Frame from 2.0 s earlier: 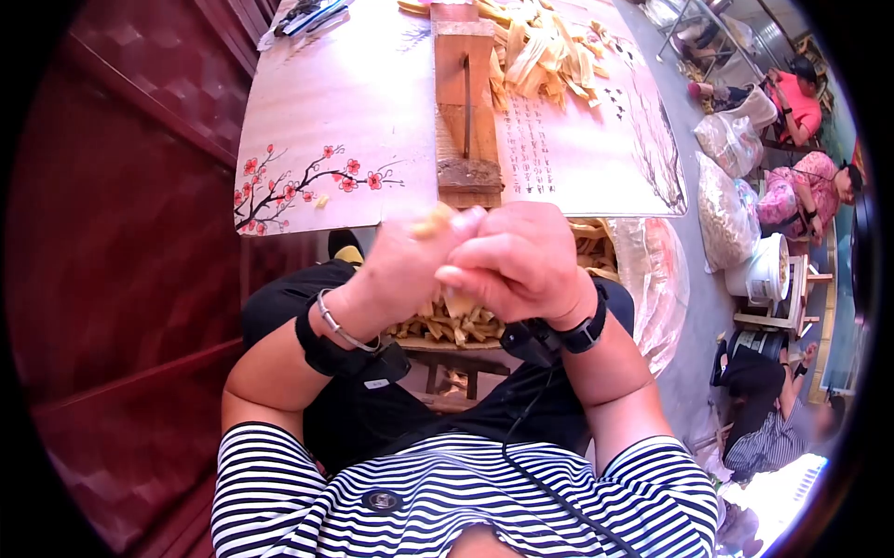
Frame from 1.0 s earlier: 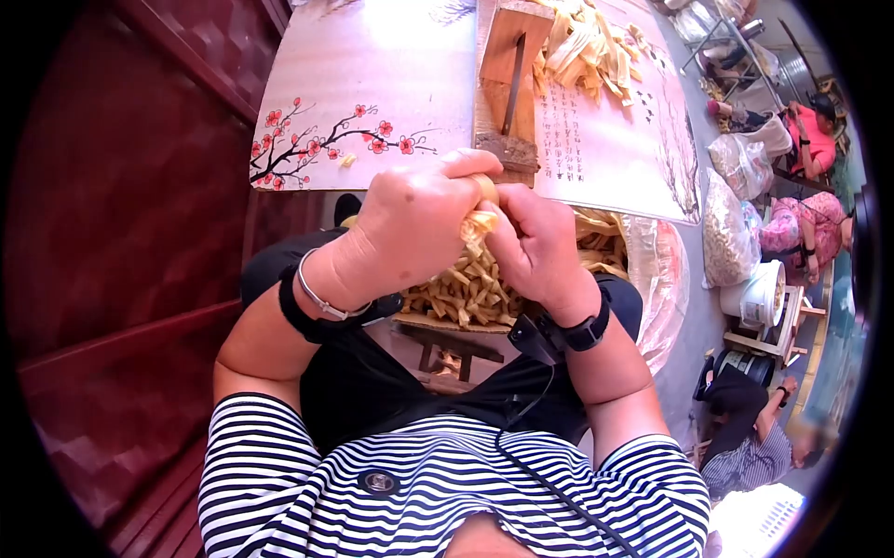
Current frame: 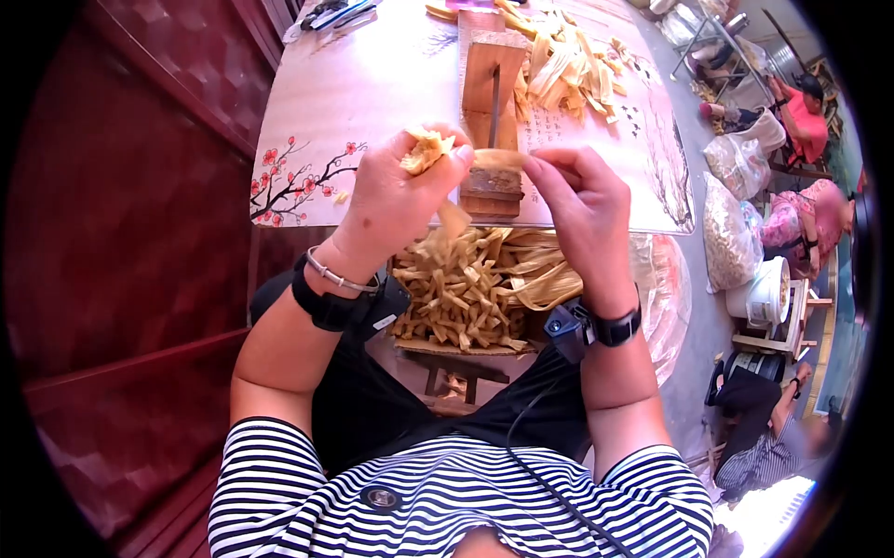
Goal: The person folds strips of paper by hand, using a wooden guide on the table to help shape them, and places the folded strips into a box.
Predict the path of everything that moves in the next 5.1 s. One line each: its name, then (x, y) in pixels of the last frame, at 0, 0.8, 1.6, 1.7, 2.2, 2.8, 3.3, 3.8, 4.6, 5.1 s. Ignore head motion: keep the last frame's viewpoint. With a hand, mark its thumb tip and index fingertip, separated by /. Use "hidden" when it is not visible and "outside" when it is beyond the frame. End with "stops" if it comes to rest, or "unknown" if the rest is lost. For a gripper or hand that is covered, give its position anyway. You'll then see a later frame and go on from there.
pale yellow strip: (494, 159) (599, 107) hidden hidden hidden hidden hidden hidden hidden hidden
bunch of knotted yellow strips: (427, 149) (478, 283) hidden hidden hidden hidden hidden hidden hidden hidden
pale yellow strip: hidden hidden (508, 227) (509, 237) (509, 302) (476, 298) (474, 286) (473, 277) (476, 241) (473, 212)
left hand: (461, 156)/(463, 150) (478, 294)/(466, 274) (429, 273)/(441, 249) (433, 273)/(443, 246) (499, 315)/(506, 309) (430, 306)/(496, 267) (529, 270)/(548, 239) (504, 306)/(510, 243) (459, 207)/(464, 202) (457, 203)/(450, 193)
right hand: (528, 162)/(526, 161) (603, 131)/(607, 109) (514, 248)/(514, 244) (513, 256)/(516, 254) (502, 352)/(500, 325) (514, 298)/(516, 275) (515, 264)/(538, 246) (483, 281)/(477, 307) (502, 222)/(491, 275) (509, 205)/(508, 224)

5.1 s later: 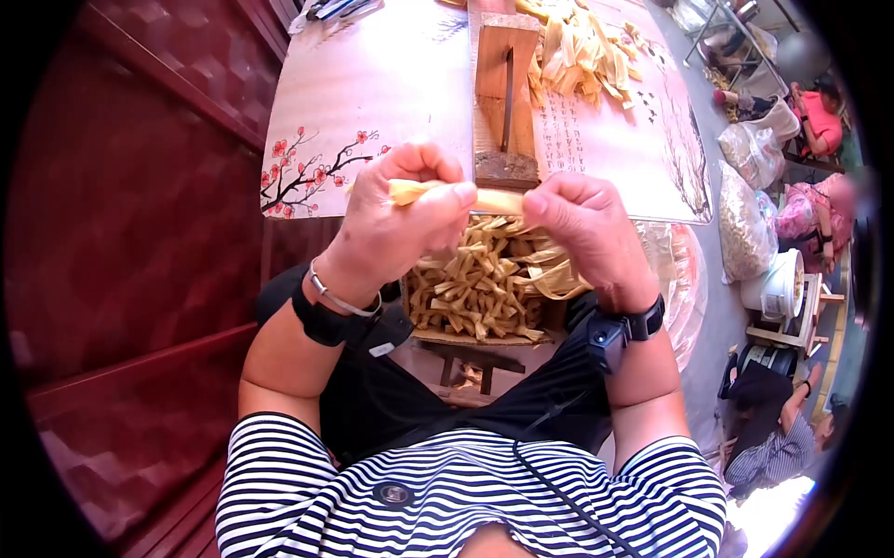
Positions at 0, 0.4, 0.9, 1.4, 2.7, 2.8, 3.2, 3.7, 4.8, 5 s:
pale yellow strip: (489, 201) (541, 125) (500, 267) (468, 260) (490, 189) (501, 148) (515, 147) (490, 211) (468, 218) (468, 209)
bunch of knotted yellow strips: hidden hidden (462, 336) (439, 286) (402, 166) (418, 136) (423, 170) (427, 184) (436, 236) (462, 252)
left hand: (472, 192)/(465, 181) (473, 125)/(456, 125) (530, 297)/(512, 320) (509, 278)/(506, 232) (471, 172)/(467, 170) (475, 138)/(470, 141) (470, 144)/(470, 144) (470, 174)/(488, 182) (469, 227)/(484, 203) (458, 224)/(469, 216)
right hand: (526, 194)/(526, 213) (552, 125)/(567, 130) (514, 275)/(526, 257) (463, 244)/(443, 255) (517, 184)/(520, 193) (533, 150)/(542, 151) (533, 162)/(545, 162) (503, 217)/(529, 210) (496, 210)/(488, 209) (471, 229)/(480, 222)

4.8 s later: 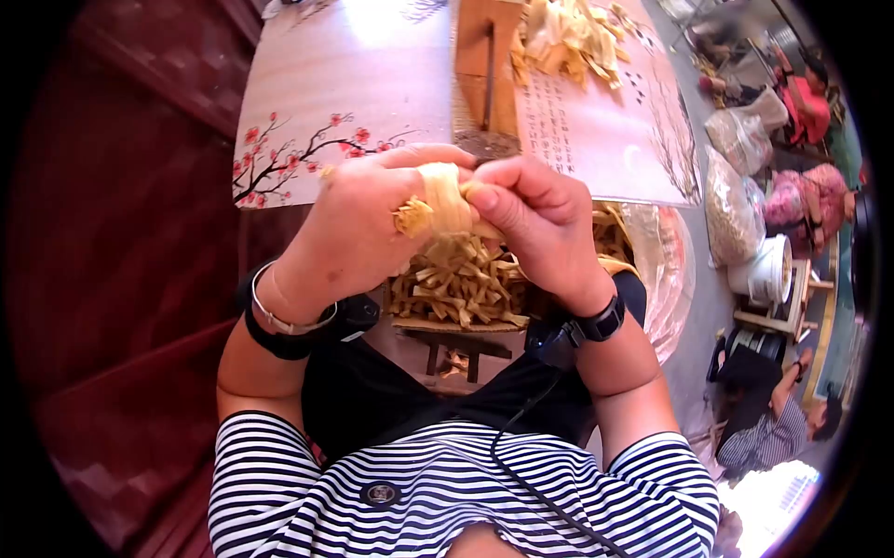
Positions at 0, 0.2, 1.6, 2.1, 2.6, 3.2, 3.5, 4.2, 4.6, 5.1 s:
pale yellow strip: (446, 197) (447, 189) (548, 82) (527, 170) (489, 296) (452, 189) (453, 183) (465, 186) (521, 95) hidden
bunch of knotted yellow strips: (412, 218) (441, 235) (373, 114) (292, 137) (448, 287) (424, 231) (445, 235) (382, 158) (419, 99) (371, 140)
left hand: (447, 207)/(463, 181) (435, 204)/(447, 196) (427, 94)/(406, 120) (305, 78)/(353, 69) (501, 294)/(500, 295) (470, 200)/(468, 166) (442, 202)/(440, 197) (444, 171)/(445, 166) (446, 96)/(441, 92) (424, 123)/(428, 130)
right hand: (476, 187)/(468, 187) (450, 209)/(459, 203) (565, 96)/(578, 104) (367, 20)/(390, 2) (488, 209)/(498, 206) (485, 173)/(479, 180) (457, 203)/(465, 207) (486, 185)/(487, 209) (532, 104)/(546, 112) outside/(732, 13)

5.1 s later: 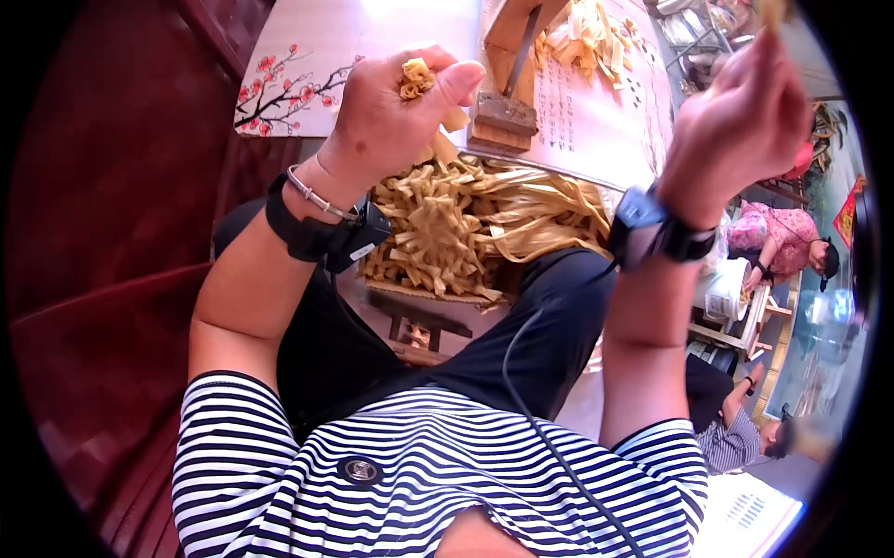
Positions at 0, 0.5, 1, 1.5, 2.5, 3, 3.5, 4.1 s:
pale yellow strip: (770, 14) (674, 199) (466, 152) (520, 189) (491, 152) (506, 138) (539, 84) (523, 217)
bunch of knotted yellow strips: (415, 80) (379, 65) (426, 115) (484, 198) (383, 87) (438, 99) (437, 52) (502, 193)
left hand: (474, 74)/(469, 84) (435, 65)/(455, 50) (465, 132)/(481, 135) (539, 235)/(558, 191) (472, 103)/(483, 107) (485, 118)/(488, 114) (479, 63)/(472, 69) (530, 236)/(539, 243)

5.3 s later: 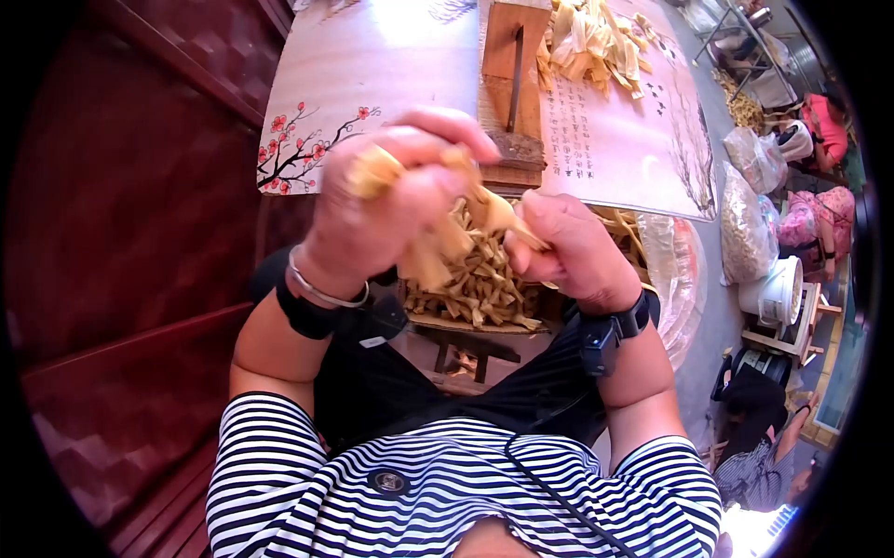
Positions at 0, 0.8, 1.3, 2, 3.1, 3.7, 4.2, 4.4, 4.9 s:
pale yellow strip: (489, 208) (512, 112) hidden hidden hidden hidden hidden hidden hidden
bunch of knotted yellow strips: (374, 172) (448, 95) (486, 257) hidden hidden hidden hidden hidden hidden
pale yellow strip: hidden hidden hidden (492, 237) (487, 198) (480, 178) (512, 120) (552, 99) (235, 107)
left hand: (458, 178)/(473, 178) (482, 107)/(482, 101) (496, 278)/(501, 259) (494, 226)/(517, 228) (495, 198)/(497, 180) (453, 159)/(464, 139) (480, 116)/(478, 114) (478, 96)/(463, 101) (534, 238)/(554, 226)
right hand: (526, 195)/(511, 259) (547, 118)/(559, 124) (626, 43)/(639, 53) (511, 254)/(519, 233) (517, 196)/(508, 195) (535, 179)/(512, 239) (551, 124)/(559, 130) (563, 102)/(578, 112) (313, 134)/(360, 96)

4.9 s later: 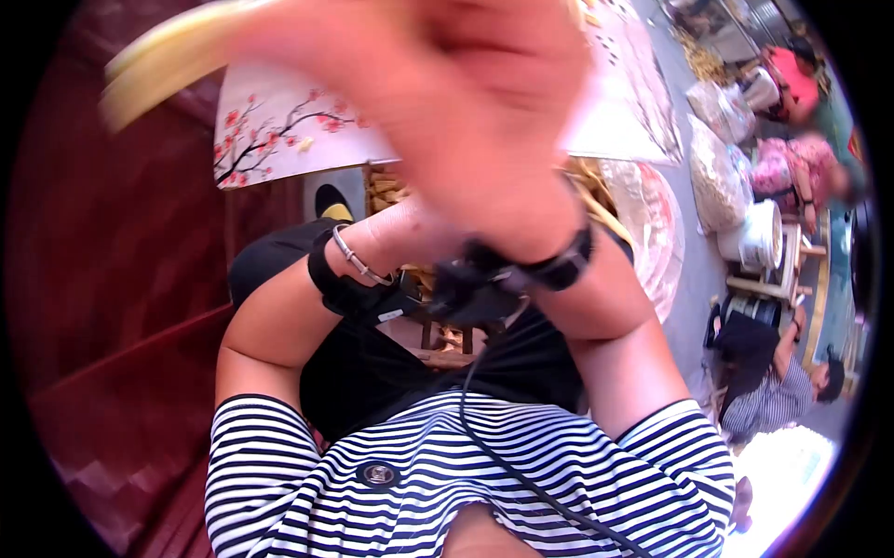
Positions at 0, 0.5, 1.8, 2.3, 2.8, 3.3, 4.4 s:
pale yellow strip: (168, 63) (294, 342) (444, 146) (437, 150) (456, 121) (487, 69) (444, 151)
bunch of knotted yellow strips: hidden hidden (427, 187) (300, 139) (351, 111) (372, 100) (438, 192)
left hand: (494, 192)/(514, 178) (430, 199)/(444, 181) (460, 157)/(454, 121) (400, 100)/(412, 107) (418, 105)/(421, 105) (410, 75)/(413, 79) (442, 173)/(452, 141)
right hand: (236, 76)/(277, 38) (341, 342)/(364, 288) (479, 136)/(471, 140) (488, 141)/(479, 212) (494, 111)/(496, 130) (507, 84)/(514, 78) (459, 156)/(453, 153)

